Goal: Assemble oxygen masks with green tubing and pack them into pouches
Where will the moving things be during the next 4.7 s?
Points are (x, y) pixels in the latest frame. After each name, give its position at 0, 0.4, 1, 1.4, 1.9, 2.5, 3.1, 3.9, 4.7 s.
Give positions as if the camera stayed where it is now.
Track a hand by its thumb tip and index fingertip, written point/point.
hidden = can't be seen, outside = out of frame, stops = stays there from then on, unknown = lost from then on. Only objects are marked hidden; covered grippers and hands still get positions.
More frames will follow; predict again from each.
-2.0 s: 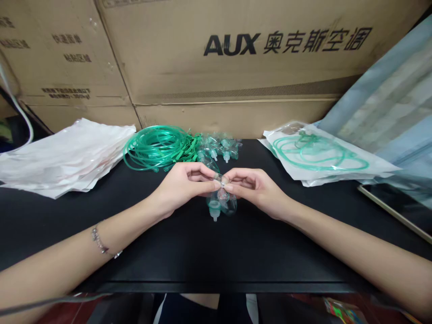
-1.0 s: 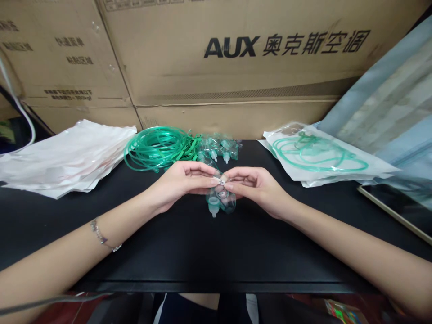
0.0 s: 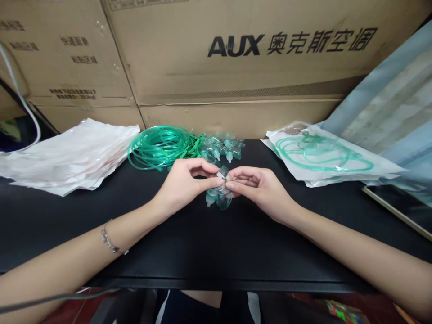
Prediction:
clear green oxygen mask with metal nose clip: (221, 191) (224, 181) (225, 184) (227, 186) (228, 191) (223, 188) (224, 188) (225, 184) (226, 185)
left hand: (228, 182)/(218, 175) (227, 181)/(224, 168) (227, 181)/(223, 169) (228, 182)/(223, 174) (229, 188)/(219, 181) (226, 182)/(216, 178) (228, 184)/(219, 179) (225, 175)/(221, 169) (224, 179)/(224, 173)
right hand: (225, 187)/(225, 182) (229, 181)/(224, 179) (229, 180)/(224, 173) (229, 181)/(229, 181) (229, 183)/(227, 185) (225, 188)/(226, 184) (227, 187)/(227, 188) (231, 178)/(225, 170) (230, 184)/(225, 177)

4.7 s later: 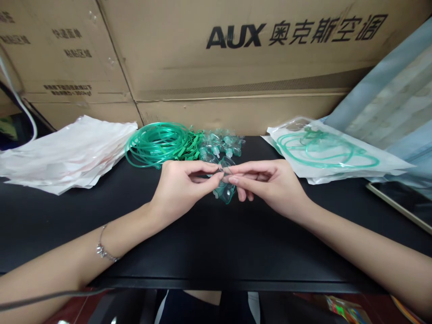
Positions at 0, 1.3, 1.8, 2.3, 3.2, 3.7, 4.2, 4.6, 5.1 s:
clear green oxygen mask with metal nose clip: (225, 183) (228, 186) (232, 189) (230, 191) (227, 186) (227, 185) (227, 186) (229, 187) (230, 184)
left hand: (223, 177)/(223, 170) (221, 178)/(225, 168) (224, 176)/(228, 170) (221, 176)/(222, 174) (220, 172)/(222, 172) (222, 171)/(226, 174) (222, 171)/(227, 172) (223, 171)/(228, 174) (227, 175)/(232, 178)
right hand: (229, 181)/(224, 174) (228, 179)/(223, 172) (230, 174)/(229, 177) (229, 174)/(231, 177) (227, 170)/(231, 176) (228, 169)/(231, 176) (224, 170)/(224, 178) (226, 169)/(226, 179) (231, 169)/(225, 178)

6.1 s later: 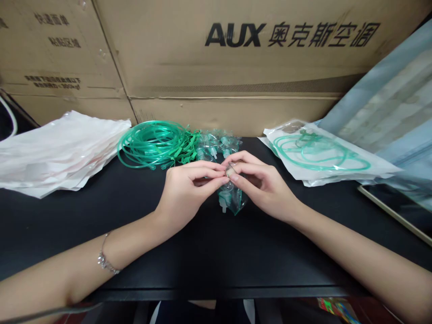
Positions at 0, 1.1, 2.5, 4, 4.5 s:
clear green oxygen mask with metal nose clip: (232, 192) (229, 194) (228, 194) (232, 187) (237, 205)
left hand: (227, 180)/(229, 179) (222, 177)/(224, 180) (223, 178)/(226, 183) (216, 155)/(213, 158) (234, 184)/(237, 183)
right hand: (229, 176)/(226, 184) (224, 174)/(222, 184) (227, 175)/(227, 186) (230, 170)/(228, 178) (239, 187)/(238, 197)

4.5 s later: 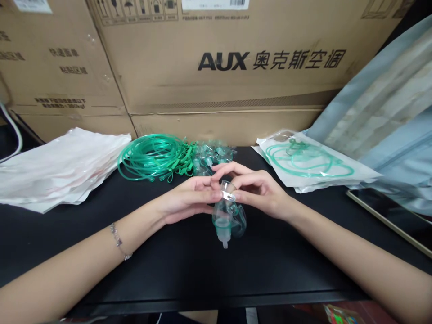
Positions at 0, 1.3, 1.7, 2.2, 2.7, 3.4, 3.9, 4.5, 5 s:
clear green oxygen mask with metal nose clip: (228, 213) (216, 201) (213, 199) (213, 202) (219, 208) (221, 195) (226, 186) (228, 195) (226, 196)
left hand: (224, 194)/(228, 192) (225, 191)/(209, 184) (226, 194)/(208, 184) (220, 195)/(214, 185) (223, 195)/(211, 188) (222, 185)/(211, 179) (219, 178)/(209, 176) (224, 183)/(212, 176) (219, 189)/(213, 187)
right hand: (229, 197)/(229, 206) (227, 189)/(232, 208) (223, 196)/(225, 207) (222, 197)/(224, 204) (222, 196)/(224, 197) (222, 184)/(221, 175) (225, 173)/(215, 171) (225, 188)/(226, 190) (225, 195)/(223, 192)

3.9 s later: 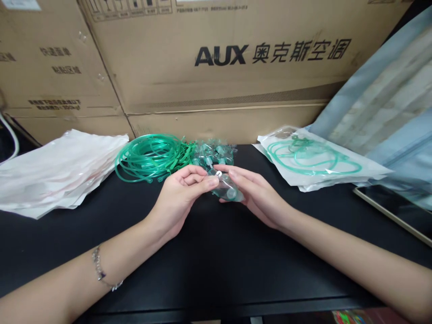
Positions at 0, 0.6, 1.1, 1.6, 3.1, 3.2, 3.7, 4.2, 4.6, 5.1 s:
clear green oxygen mask with metal nose clip: (226, 186) (228, 196) (226, 198) (227, 199) (227, 201) (227, 201) (228, 205) (226, 206) (232, 206) (227, 205)
left hand: (218, 179)/(208, 177) (223, 184)/(211, 177) (219, 191)/(212, 188) (225, 196)/(217, 192) (228, 197)/(205, 196) (229, 198)/(206, 197) (230, 200)/(209, 200) (230, 197)/(211, 196) (228, 204)/(227, 202) (229, 200)/(223, 203)
right hand: (225, 173)/(214, 171) (225, 189)/(226, 191) (225, 197)/(223, 193) (217, 203)/(227, 202) (229, 204)/(233, 208) (230, 204)/(233, 209) (229, 209)/(235, 216) (227, 209)/(231, 218) (230, 202)/(236, 212) (226, 209)/(231, 214)

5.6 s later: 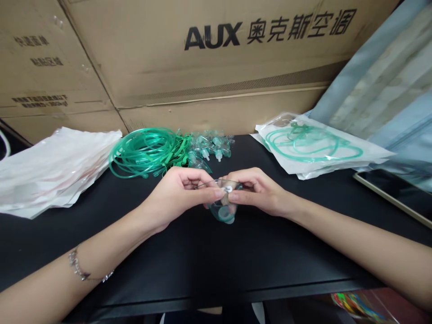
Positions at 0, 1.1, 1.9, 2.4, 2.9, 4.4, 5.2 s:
clear green oxygen mask with metal nose clip: (223, 200) (217, 193) (211, 191) (217, 190) (222, 190) (218, 193) (221, 194)
left hand: (226, 195)/(220, 197) (220, 184)/(219, 187) (218, 184)/(217, 186) (221, 181)/(222, 183) (223, 181)/(219, 182) (222, 188)/(216, 181) (216, 184)/(214, 171)
right hand: (226, 199)/(228, 204) (220, 188)/(220, 187) (218, 188)/(218, 182) (221, 182)/(222, 181) (220, 183)/(224, 181) (220, 187)/(223, 190) (228, 180)/(223, 182)

